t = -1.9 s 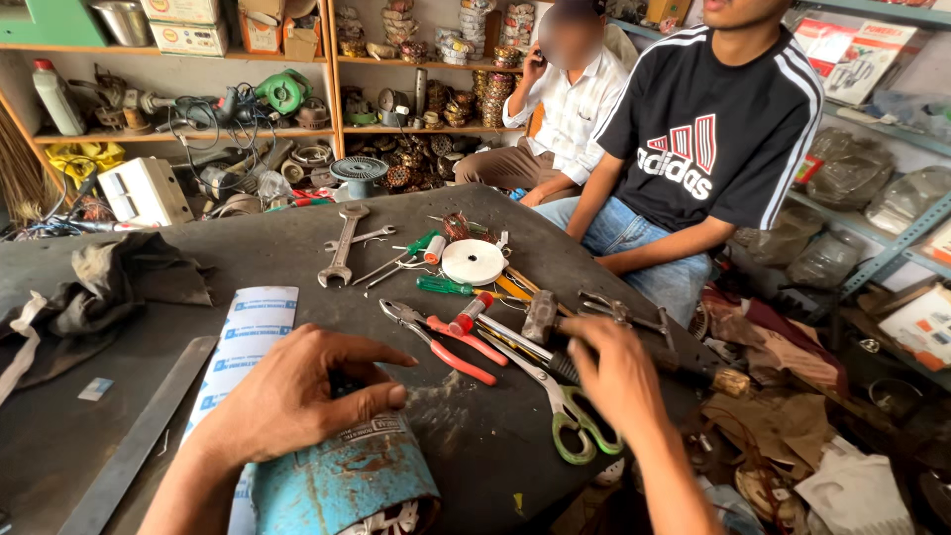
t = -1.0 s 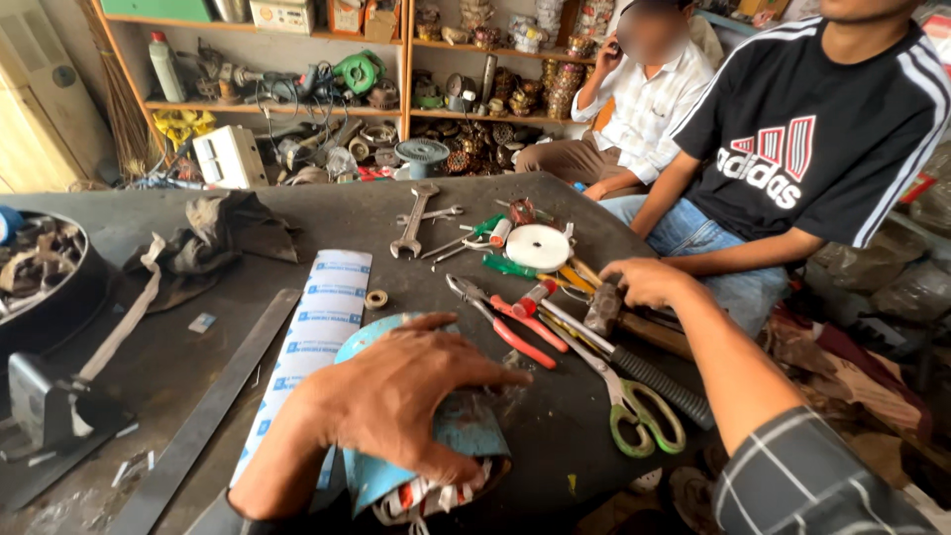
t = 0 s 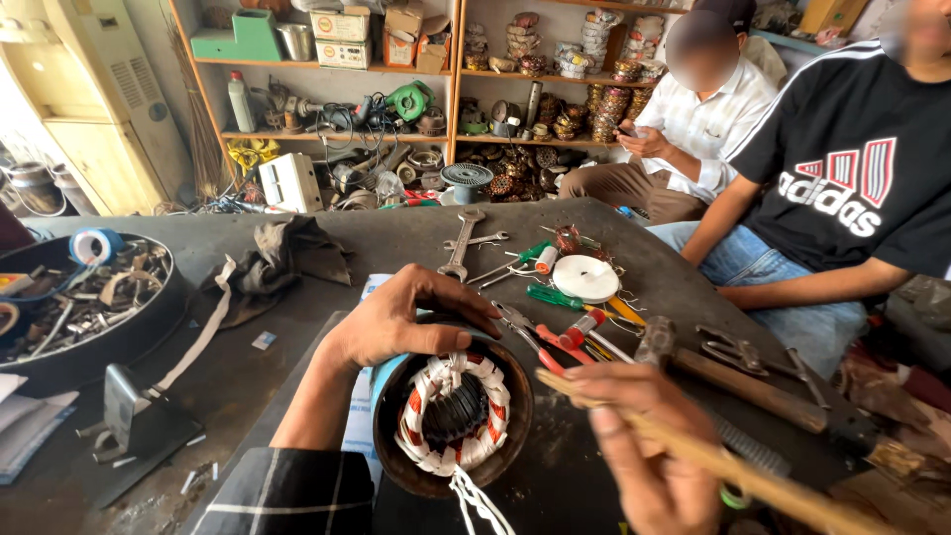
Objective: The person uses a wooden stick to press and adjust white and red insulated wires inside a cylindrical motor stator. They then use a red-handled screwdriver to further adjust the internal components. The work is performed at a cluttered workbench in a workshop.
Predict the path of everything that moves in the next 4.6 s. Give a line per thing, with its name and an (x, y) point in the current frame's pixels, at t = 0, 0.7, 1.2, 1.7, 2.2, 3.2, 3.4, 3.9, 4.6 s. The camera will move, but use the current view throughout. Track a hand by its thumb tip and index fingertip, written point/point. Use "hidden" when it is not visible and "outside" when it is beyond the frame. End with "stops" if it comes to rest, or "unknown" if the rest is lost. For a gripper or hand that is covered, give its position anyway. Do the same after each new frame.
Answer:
long thin wooden stick: (698, 450) (596, 431) (645, 417) (542, 433) (550, 420) (614, 371) (609, 306) (592, 284) (586, 292)
left hand: (463, 346)/(495, 319) (455, 339)/(487, 310) (449, 326)/(485, 301) (453, 348)/(492, 313) (456, 340)/(491, 305) (449, 335)/(488, 301) (452, 334)/(487, 302) (467, 322)/(488, 314) (467, 311)/(482, 320)
right hand: (600, 404)/(582, 387) (520, 385)/(525, 366) (527, 363)/(518, 347) (478, 377)/(478, 354) (485, 382)/(485, 359) (478, 369)/(469, 350) (491, 345)/(484, 327) (491, 341)/(470, 335) (493, 336)/(477, 339)

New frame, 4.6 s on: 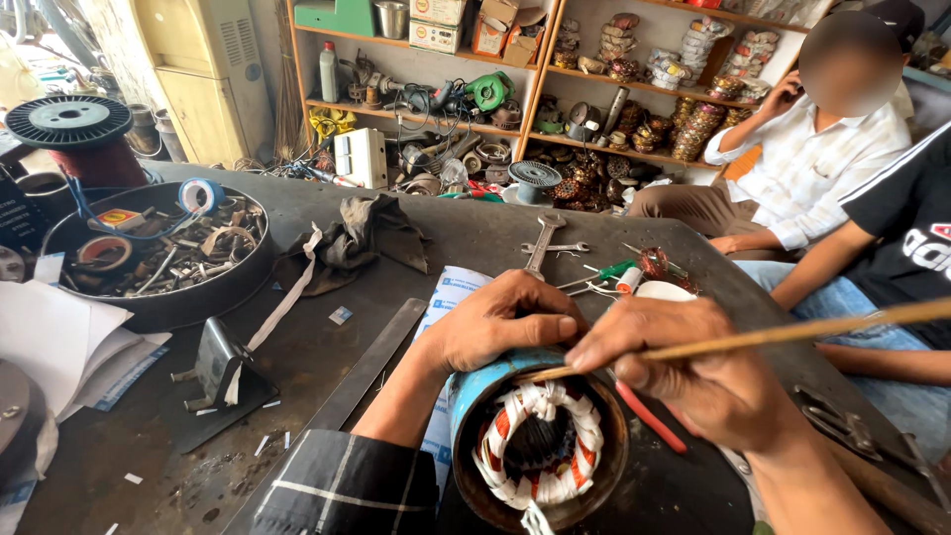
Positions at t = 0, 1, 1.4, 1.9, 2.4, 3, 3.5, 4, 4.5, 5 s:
blue cylindrical motor stator with white and red windings: (536, 437) (539, 435) (542, 450) (554, 480) (565, 477) (565, 421) (564, 422) (556, 411) stops
long thin wooden stick: (736, 342) (702, 349) (699, 368) (831, 459) outside (865, 433) (784, 508) (729, 474) (664, 475) (645, 476)
left hand: (570, 332)/(578, 342) (578, 328)/(583, 337) (584, 346)/(593, 345) (616, 382)/(611, 373) outside/(640, 470) (591, 378)/(609, 349) (571, 377)/(607, 352) (557, 356)/(597, 339) (555, 352)/(594, 337) (553, 348)/(590, 336)
right hand: (619, 372)/(588, 367) (600, 387)/(585, 368) (594, 426)/(574, 407) (640, 487)/(623, 464) outside (668, 390)/(638, 378) (668, 435)/(658, 409) (664, 419)/(657, 393) (647, 442)/(636, 418) (634, 474)/(626, 448)

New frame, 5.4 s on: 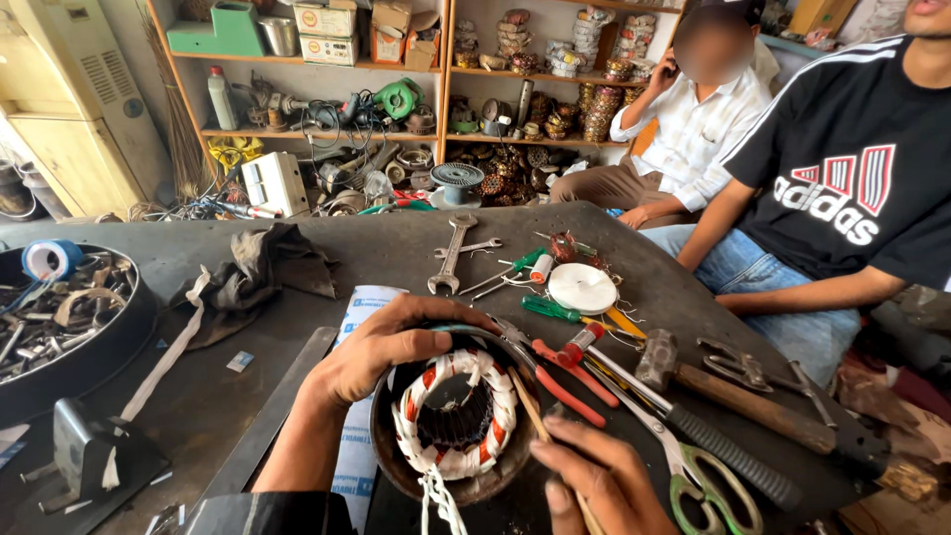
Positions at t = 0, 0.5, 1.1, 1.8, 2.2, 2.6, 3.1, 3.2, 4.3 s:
blue cylindrical motor stator with white and red windings: (453, 412) (457, 408) (455, 408) (448, 410) (450, 416) (451, 422) (456, 431) stops
long thin wooden stick: (559, 461) (550, 475) (595, 468) (581, 451) (592, 449) (639, 443) (693, 411) (686, 407) (582, 436)
left hand: (445, 350)/(488, 333) (445, 343)/(487, 329) (445, 344)/(488, 328) (436, 352)/(487, 332) (436, 362)/(487, 336) (438, 368)/(489, 341) (439, 378)/(487, 342) (438, 375)/(489, 341) (438, 386)/(494, 348)
right hand: (557, 475)/(547, 448) (532, 484)/(531, 452) (576, 454)/(566, 432) (564, 434)/(552, 418) (567, 427)/(551, 408) (569, 414)/(553, 401) (586, 392)/(551, 386) (576, 383)/(549, 379) (541, 423)/(539, 396)

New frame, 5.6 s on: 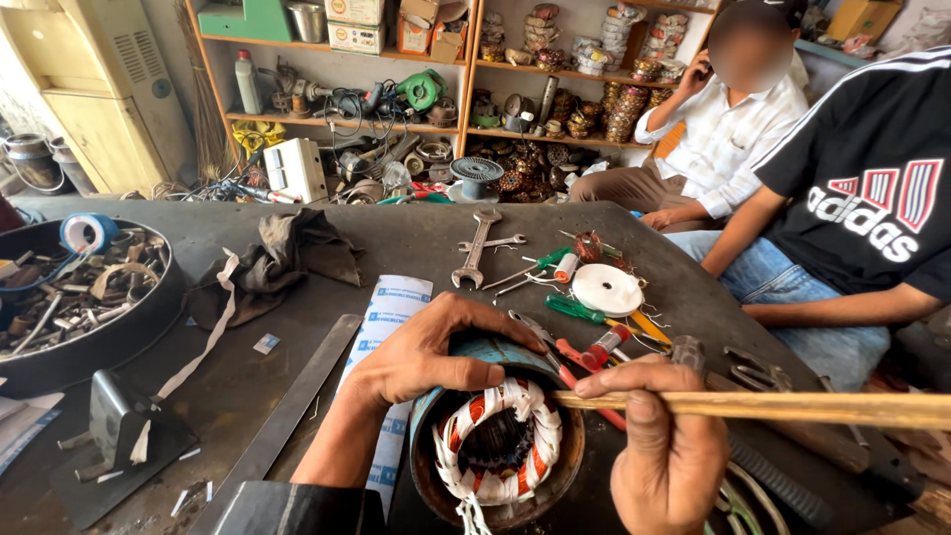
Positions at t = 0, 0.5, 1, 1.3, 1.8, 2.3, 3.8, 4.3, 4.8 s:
blue cylindrical motor stator with white and red windings: (493, 431) (491, 434) (493, 428) (493, 435) (488, 428) (484, 420) (476, 395) (464, 376) (466, 374)
long thin wooden stick: (750, 406) (665, 483) (757, 480) (654, 496) (692, 505) (746, 494) (766, 423) (751, 376) (722, 326)
left hand: (486, 388)/(533, 353) (485, 388)/(532, 354) (480, 378)/(530, 346) (483, 385)/(528, 350) (472, 371)/(519, 342) (469, 363)/(517, 337) (458, 328)/(506, 321) (445, 301)/(483, 295) (445, 300)/(483, 295)
right hand: (646, 398)/(618, 385) (638, 458)/(631, 431) (646, 429)/(629, 406) (636, 462)/(630, 440) (666, 469)/(655, 447) (641, 442)/(633, 423) (613, 430)/(611, 422) (565, 419)/(574, 402) (556, 406)/(568, 396)

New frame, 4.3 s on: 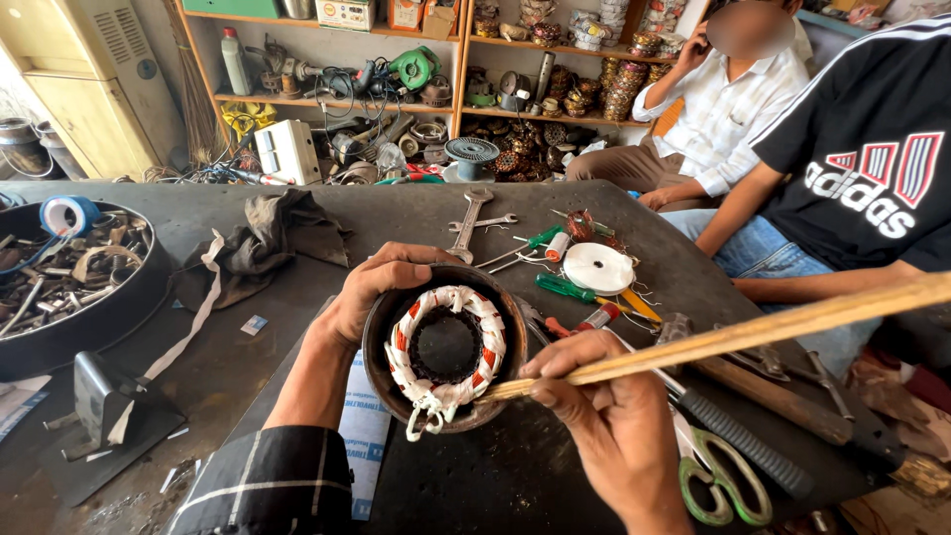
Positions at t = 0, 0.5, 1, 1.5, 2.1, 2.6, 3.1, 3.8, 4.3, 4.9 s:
blue cylindrical motor stator with white and red windings: (443, 349) (446, 348) (444, 349) (442, 339) (450, 341) (449, 344) (448, 342) (457, 352) (457, 334) (464, 338)
long thin wooden stick: (721, 340) (693, 291) (719, 371) (635, 253) (663, 315) (678, 365) (671, 391) (684, 449) (664, 436) (688, 474)
left hand: (421, 275)/(462, 269) (422, 274)/(463, 269) (425, 277)/(471, 280) (416, 267)/(462, 267) (423, 266)/(462, 271) (423, 271)/(461, 272) (422, 269)/(463, 274) (436, 282)/(474, 286) (427, 262)/(455, 264) (443, 264)/(460, 258)
right hand: (538, 387)/(548, 371) (529, 374)/(542, 365) (532, 406)/(550, 392) (497, 370)/(512, 355) (524, 395)/(524, 374) (536, 419)/(531, 416) (523, 426)/(508, 415) (534, 452)/(520, 441) (509, 437)/(499, 425) (530, 449)/(522, 440)

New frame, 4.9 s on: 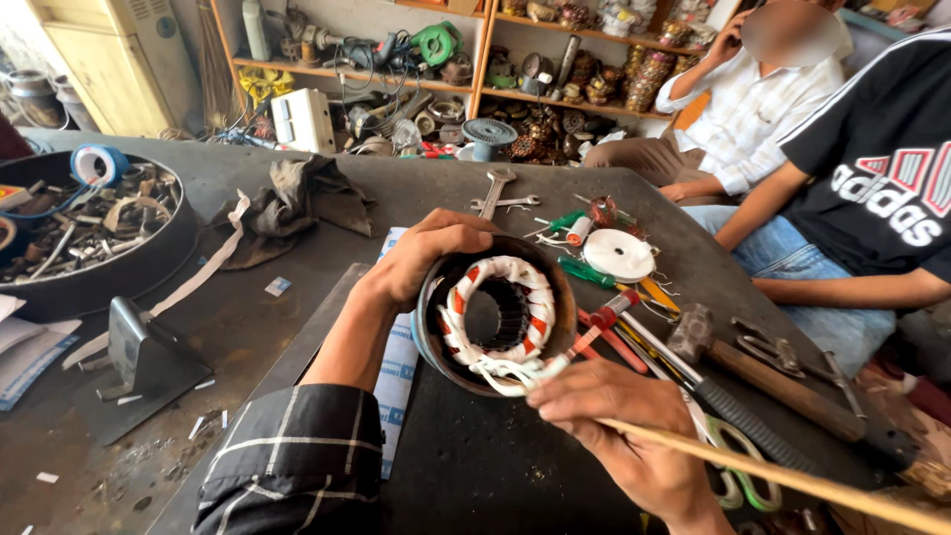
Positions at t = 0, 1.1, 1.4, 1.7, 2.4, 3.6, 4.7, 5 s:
long thin wooden stick: (721, 456) (718, 439) (718, 428) (723, 452) (690, 462) (569, 475) (521, 474) (540, 470)
left hand: (478, 240)/(492, 236) (469, 237)/(483, 236) (466, 232)/(480, 230) (470, 236)/(480, 235) (489, 246)/(525, 242) (484, 241)/(502, 241) (488, 240)/(522, 246) (489, 239)/(508, 244)
right hand: (561, 423)/(554, 414) (554, 414)/(550, 410) (537, 401)/(533, 398) (532, 419)/(521, 405) (551, 429)/(551, 436) (507, 453)/(508, 458) (482, 447)/(478, 454) (497, 438)/(496, 461)

